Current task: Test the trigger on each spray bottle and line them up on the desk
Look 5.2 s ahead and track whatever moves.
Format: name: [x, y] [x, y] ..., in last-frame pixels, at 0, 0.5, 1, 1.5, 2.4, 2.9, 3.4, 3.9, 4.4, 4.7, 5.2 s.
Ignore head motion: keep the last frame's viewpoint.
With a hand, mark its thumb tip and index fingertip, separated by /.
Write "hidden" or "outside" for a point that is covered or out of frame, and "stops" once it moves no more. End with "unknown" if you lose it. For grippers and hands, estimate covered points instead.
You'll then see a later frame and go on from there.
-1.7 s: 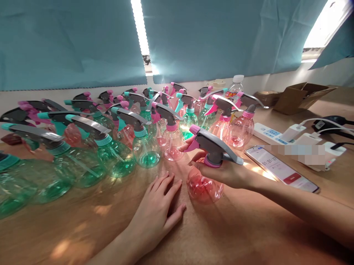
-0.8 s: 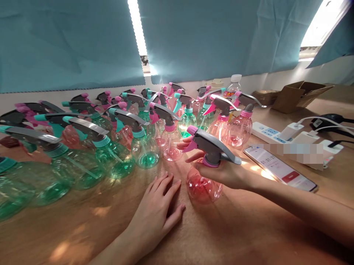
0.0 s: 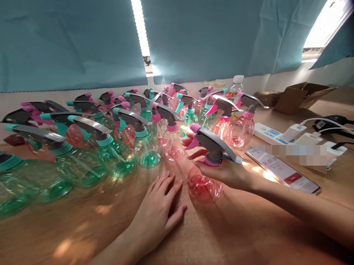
pink spray bottle: [208, 172] [209, 173] [212, 175] [209, 172] [209, 173] [209, 173] [209, 174] [209, 172] [207, 175] [207, 172] [204, 145]
right hand: [194, 164]/[184, 141] [197, 165]/[187, 150] [203, 167]/[197, 158] [196, 166]/[185, 148] [193, 165]/[181, 140] [194, 164]/[183, 147] [196, 166]/[188, 153] [198, 165]/[186, 147] [188, 168]/[190, 151] [200, 181]/[205, 168] [199, 148]/[207, 131]

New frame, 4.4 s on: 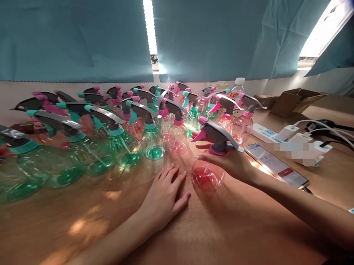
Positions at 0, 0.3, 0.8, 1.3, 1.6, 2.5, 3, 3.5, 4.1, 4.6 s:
pink spray bottle: [212, 160] [211, 161] [207, 139] [200, 128] [200, 127] [202, 123] stops
pink spray bottle: [225, 123] [225, 123] [225, 123] [225, 123] [225, 123] [233, 117] [250, 132] [229, 182] [206, 180] [205, 174]
left hand: [187, 192]/[187, 175] [186, 191]/[186, 174] [184, 190]/[185, 174] [184, 188]/[186, 174] [191, 184]/[194, 171] [211, 178]/[214, 168] [217, 178]/[217, 161] [220, 206]/[205, 166] [203, 209]/[191, 169] [187, 197]/[182, 171]
right hand: [195, 156]/[196, 141] [204, 168]/[208, 158] [202, 141]/[209, 127] [196, 130]/[201, 117] [196, 131]/[200, 115] [219, 121]/[227, 119] [230, 139]/[238, 136] [218, 200]/[209, 162] [197, 165]/[182, 150] unknown

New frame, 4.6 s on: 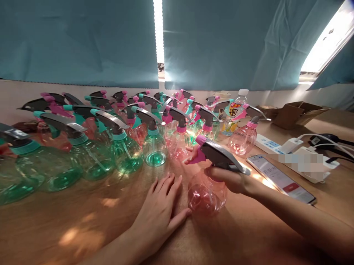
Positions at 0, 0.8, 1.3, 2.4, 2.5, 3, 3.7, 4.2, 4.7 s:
pink spray bottle: [209, 187] [211, 180] stops
left hand: [188, 209]/[184, 180] [185, 207]/[184, 183] [185, 206]/[185, 182] [185, 205]/[189, 184] [185, 205]/[189, 184] [185, 206]/[189, 183] [185, 206]/[188, 184] stops

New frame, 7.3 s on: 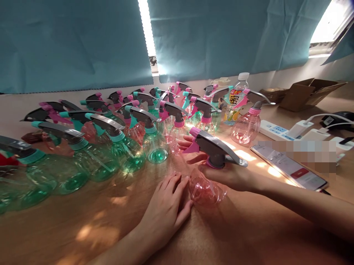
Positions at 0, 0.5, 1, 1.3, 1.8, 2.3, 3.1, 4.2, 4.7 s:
right hand: [199, 167]/[178, 146] [201, 167]/[179, 150] [202, 169]/[183, 156] [203, 166]/[195, 168] [200, 167]/[179, 150] [199, 170]/[181, 158] [199, 168]/[175, 143] [204, 167]/[187, 159] [202, 168]/[182, 148]

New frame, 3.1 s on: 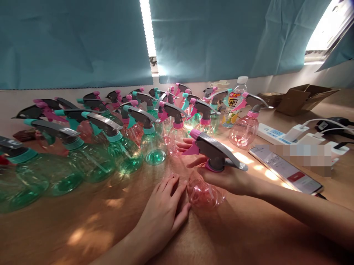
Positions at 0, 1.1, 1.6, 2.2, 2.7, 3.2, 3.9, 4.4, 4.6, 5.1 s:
pink spray bottle: [209, 177] [213, 179] [210, 177] [208, 177] [209, 171] [238, 144] [226, 123] stops
left hand: [186, 203]/[189, 186] [187, 202]/[189, 184] [187, 202]/[188, 188] [187, 204]/[188, 188] [186, 201]/[188, 185] [203, 195]/[203, 179] [223, 178]/[224, 165] [226, 175]/[226, 163] [230, 173]/[230, 162] [236, 169]/[237, 157]
right hand: [198, 170]/[174, 144] [203, 170]/[186, 161] [201, 170]/[181, 150] [188, 179]/[181, 151] [205, 185]/[205, 168] [236, 148]/[239, 140] [220, 126]/[226, 117] [240, 125]/[238, 117] [259, 121]/[259, 121] [245, 110]/[243, 111]

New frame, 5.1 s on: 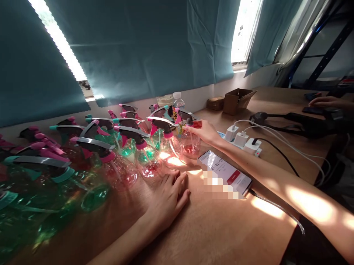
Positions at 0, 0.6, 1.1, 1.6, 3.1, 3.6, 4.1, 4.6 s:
pink spray bottle: [189, 137] [203, 143] [143, 224] outside outside outside outside [80, 264]
left hand: [187, 190]/[188, 176] [190, 187]/[189, 173] [163, 237]/[147, 195] outside/[91, 248] outside/[110, 243] stops
right hand: [184, 128]/[186, 127] [198, 135]/[199, 130] [124, 229]/[128, 201] outside [65, 263]/outside [69, 256]/[5, 255] [77, 251]/[34, 232] [87, 246]/[38, 235]

